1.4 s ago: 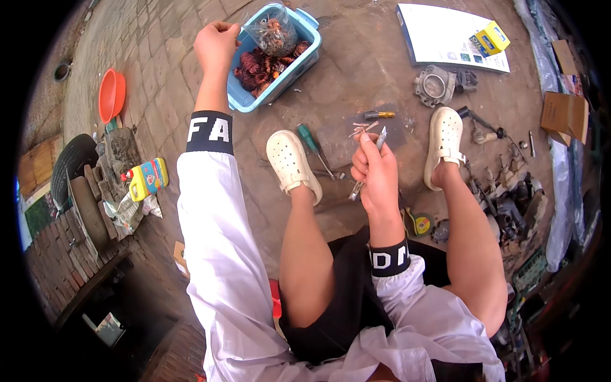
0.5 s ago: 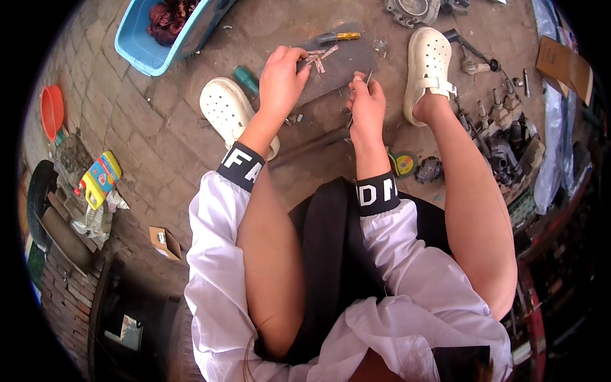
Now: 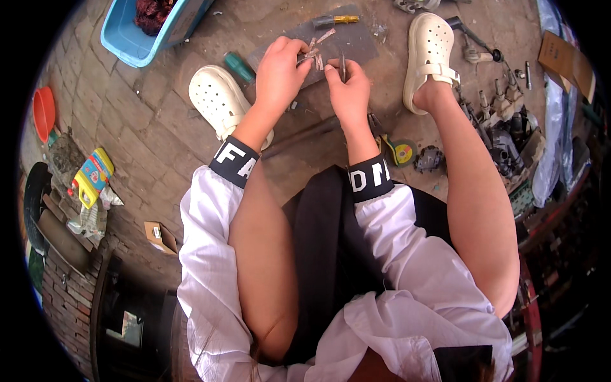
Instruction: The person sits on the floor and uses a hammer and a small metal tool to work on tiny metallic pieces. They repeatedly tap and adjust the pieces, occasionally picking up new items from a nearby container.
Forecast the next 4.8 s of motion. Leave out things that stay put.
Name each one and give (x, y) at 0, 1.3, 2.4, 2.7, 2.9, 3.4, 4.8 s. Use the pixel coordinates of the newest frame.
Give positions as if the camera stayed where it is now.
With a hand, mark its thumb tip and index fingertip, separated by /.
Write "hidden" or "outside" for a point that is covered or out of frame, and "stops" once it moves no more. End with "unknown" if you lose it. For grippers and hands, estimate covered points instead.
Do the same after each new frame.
metal utility knife: (343, 70) (329, 57) outside (283, 373) (285, 368) (285, 357) (277, 350)
small bunch of copper wire strips: (313, 55) (277, 78) outside outside outside outside outside
left hand: (306, 58)/(303, 51) (276, 69)/(275, 54) (273, 374)/(281, 372) (273, 366)/(282, 365) (273, 358)/(279, 355) (276, 352)/(271, 352) (266, 345)/(275, 344)
right hand: (327, 68)/(331, 64) (295, 60)/(296, 65) outside/(276, 378) (270, 374)/(279, 369) (270, 369)/(274, 362) (275, 359)/(277, 355) (268, 354)/(273, 350)

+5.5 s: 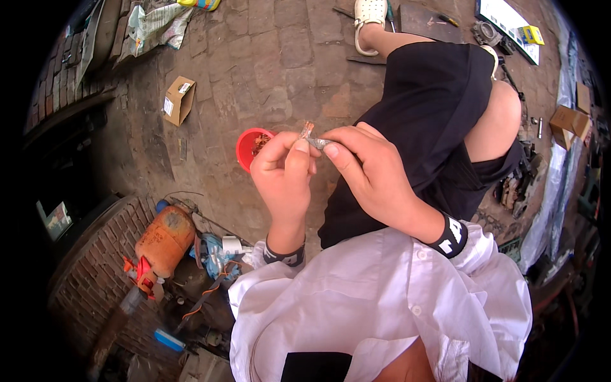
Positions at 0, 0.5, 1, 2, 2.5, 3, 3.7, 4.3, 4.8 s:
metal utility knife: (324, 144) (313, 141) (335, 105) (316, 132) (347, 117) (337, 130) (342, 125) (348, 123) (358, 129)
small bunch of copper wire strips: (306, 131) (300, 128) (301, 132) (296, 121) (292, 128) (307, 125) (308, 126) (306, 133) (319, 134)
left hand: (299, 137)/(311, 149) (296, 137)/(305, 144) (298, 139)/(310, 151) (289, 129)/(304, 145) (288, 134)/(300, 152) (300, 133)/(312, 145) (297, 133)/(312, 145) (293, 138)/(308, 159) (309, 140)/(322, 154)
right hand: (327, 149)/(326, 147) (320, 148)/(314, 150) (336, 110)/(327, 117) (319, 139)/(314, 127) (320, 124)/(326, 117) (322, 135)/(325, 123) (320, 133)/(326, 125) (315, 117)/(323, 143) (330, 121)/(338, 141)

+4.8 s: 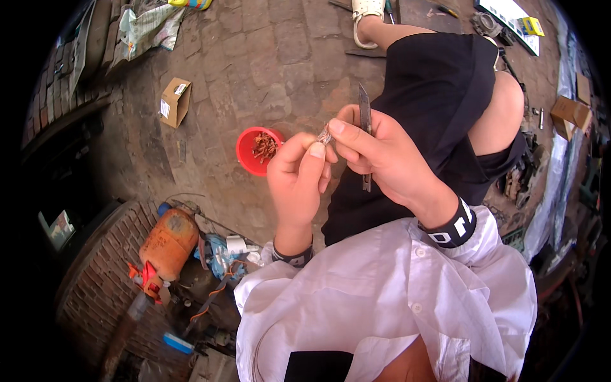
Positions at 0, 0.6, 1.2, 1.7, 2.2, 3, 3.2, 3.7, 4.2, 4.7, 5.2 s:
metal utility knife: (366, 129) (368, 124) (373, 122) (373, 123) (368, 128) (368, 122) (365, 123) (360, 126) (363, 133) (379, 120) (377, 119)
small bunch of copper wire strips: (325, 136) (330, 143) (332, 149) (322, 144) (323, 139) (321, 130) (321, 131) (317, 130) (322, 143) (336, 137) (332, 132)
left hand: (314, 142)/(328, 155) (323, 150)/(334, 154) (296, 138)/(303, 126) (293, 139)/(304, 138) (290, 132)/(306, 129) (314, 141)/(312, 137) (312, 141)/(309, 138) (307, 137)/(312, 131) (306, 138)/(312, 143) (322, 134)/(330, 137) (321, 138)/(331, 132)
right hand: (336, 122)/(345, 142) (335, 125)/(337, 149) (341, 133)/(342, 145) (334, 140)/(335, 144) (338, 126)/(333, 138) (335, 119)/(333, 129) (334, 118)/(331, 128) (333, 120)/(330, 131) (334, 131)/(334, 152) (342, 126)/(346, 139) (339, 128)/(343, 129)

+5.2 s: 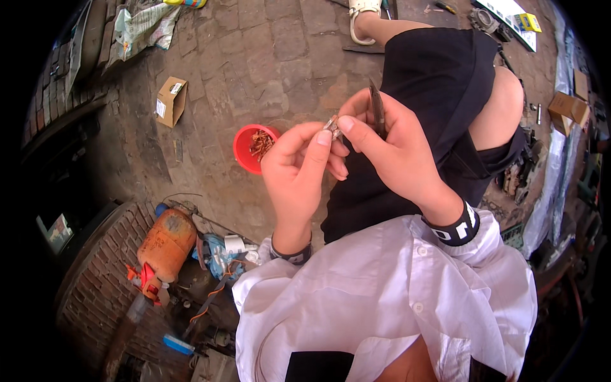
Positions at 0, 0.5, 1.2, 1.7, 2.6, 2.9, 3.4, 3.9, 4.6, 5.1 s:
metal utility knife: (378, 113) (334, 139) (376, 115) (375, 113) (377, 112) (370, 109) (377, 106) (375, 104) stops
small bunch of copper wire strips: (332, 126) (319, 130) (321, 128) (325, 128) (324, 130) (329, 133) (329, 129) stops
left hand: (321, 132)/(331, 127) (309, 136)/(317, 134) (311, 135)/(313, 132) (322, 135)/(319, 130) (318, 136)/(317, 133) (322, 135)/(325, 137) (322, 133)/(323, 136) (331, 133)/(329, 133) (325, 129)/(329, 136) (326, 130)/(329, 136)
right hand: (340, 122)/(343, 124) (346, 142)/(333, 124) (334, 137)/(338, 134) (330, 134)/(340, 134) (335, 135)/(342, 132) (341, 140)/(345, 136) (339, 134)/(339, 132) (341, 134)/(350, 133) stops

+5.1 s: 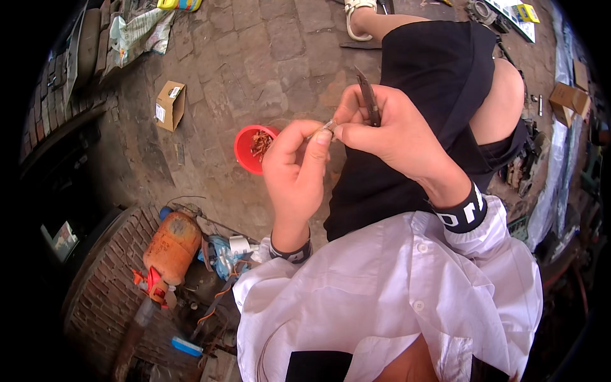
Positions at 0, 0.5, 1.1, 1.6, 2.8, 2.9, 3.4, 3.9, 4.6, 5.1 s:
metal utility knife: (369, 101) (376, 114) (370, 118) (367, 133) (362, 130) (362, 130) (355, 124) (339, 139) (339, 134) (344, 134)
small bunch of copper wire strips: (329, 126) (328, 126) (327, 123) (331, 125) (326, 132) (327, 132) (320, 136) (319, 131) stops
left hand: (323, 131)/(327, 136) (316, 128)/(325, 133) (323, 130)/(324, 138) (326, 129)/(325, 138) (312, 128)/(323, 134) (312, 127)/(323, 131) (304, 136)/(317, 136) (310, 133)/(314, 128) (311, 130)/(310, 122) (312, 131)/(310, 123)
right hand: (338, 133)/(344, 130) (340, 127)/(340, 128) (340, 124)/(341, 131) (344, 123)/(342, 126) (336, 111)/(331, 134) (336, 113)/(331, 134) (359, 131)/(346, 131) (344, 149)/(341, 129) (340, 144)/(341, 123) (344, 147)/(332, 111)

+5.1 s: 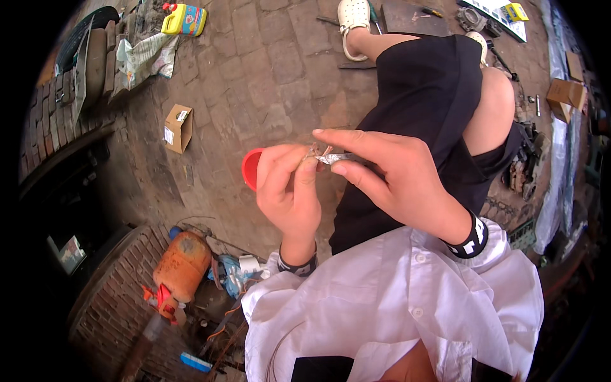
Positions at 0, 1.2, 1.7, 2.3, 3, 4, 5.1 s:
metal utility knife: (340, 158) (337, 161) (328, 161) (349, 139) (357, 149) (366, 135) (336, 164)
small bunch of copper wire strips: (319, 152) (320, 155) (314, 157) (314, 149) (327, 154) (328, 160) (323, 162)
left hand: (311, 155)/(310, 148) (313, 158)/(309, 151) (304, 161)/(300, 151) (304, 150)/(306, 143) (324, 161)/(318, 153) stops
right hand: (340, 169)/(327, 137) (340, 171)/(327, 147) (334, 170)/(319, 146) (329, 155)/(321, 131) (343, 158)/(346, 150) (344, 143)/(334, 144) (344, 171)/(327, 149)

